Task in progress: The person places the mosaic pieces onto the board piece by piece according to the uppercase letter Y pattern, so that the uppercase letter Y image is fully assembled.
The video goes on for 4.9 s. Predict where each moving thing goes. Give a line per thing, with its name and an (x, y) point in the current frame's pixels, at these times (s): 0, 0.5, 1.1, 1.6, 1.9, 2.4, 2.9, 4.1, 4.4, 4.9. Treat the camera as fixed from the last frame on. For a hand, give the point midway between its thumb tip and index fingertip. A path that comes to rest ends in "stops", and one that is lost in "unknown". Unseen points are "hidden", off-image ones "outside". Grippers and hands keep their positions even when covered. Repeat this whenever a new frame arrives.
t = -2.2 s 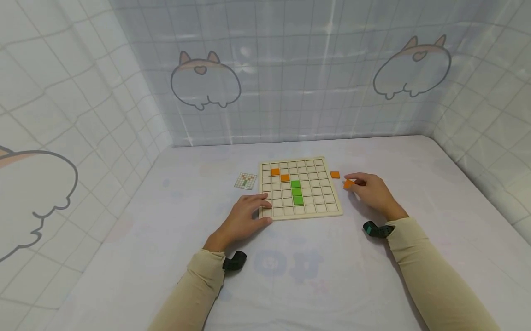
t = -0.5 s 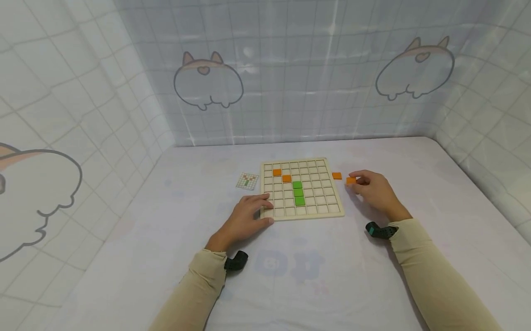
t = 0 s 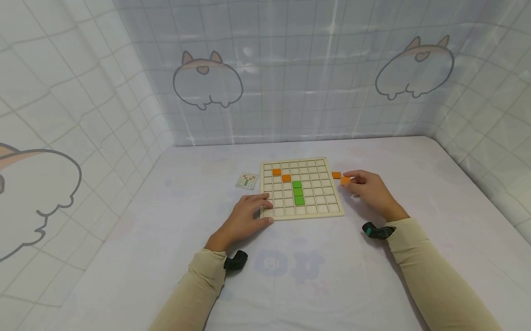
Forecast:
orange square mosaic tile: (345, 181) (338, 179) (329, 176) (319, 170) (315, 171) (311, 175) (308, 176) stops
right hand: (339, 181) (332, 179) (321, 175) (312, 171) (308, 171) (304, 174) (301, 173) (301, 175) (301, 174) (314, 166)

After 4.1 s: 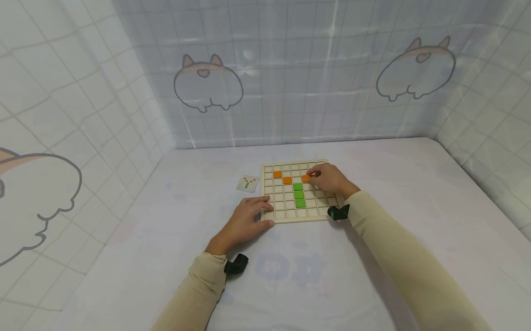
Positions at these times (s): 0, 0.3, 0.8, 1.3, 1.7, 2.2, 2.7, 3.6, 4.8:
orange square mosaic tile: (338, 177) (338, 177) (338, 177) (338, 177) (338, 177) (338, 178) (341, 176) (341, 168) (319, 166)
right hand: (302, 177) (302, 176) (315, 168) (342, 156) (343, 166) (332, 176) (336, 176) (333, 168) (313, 167)

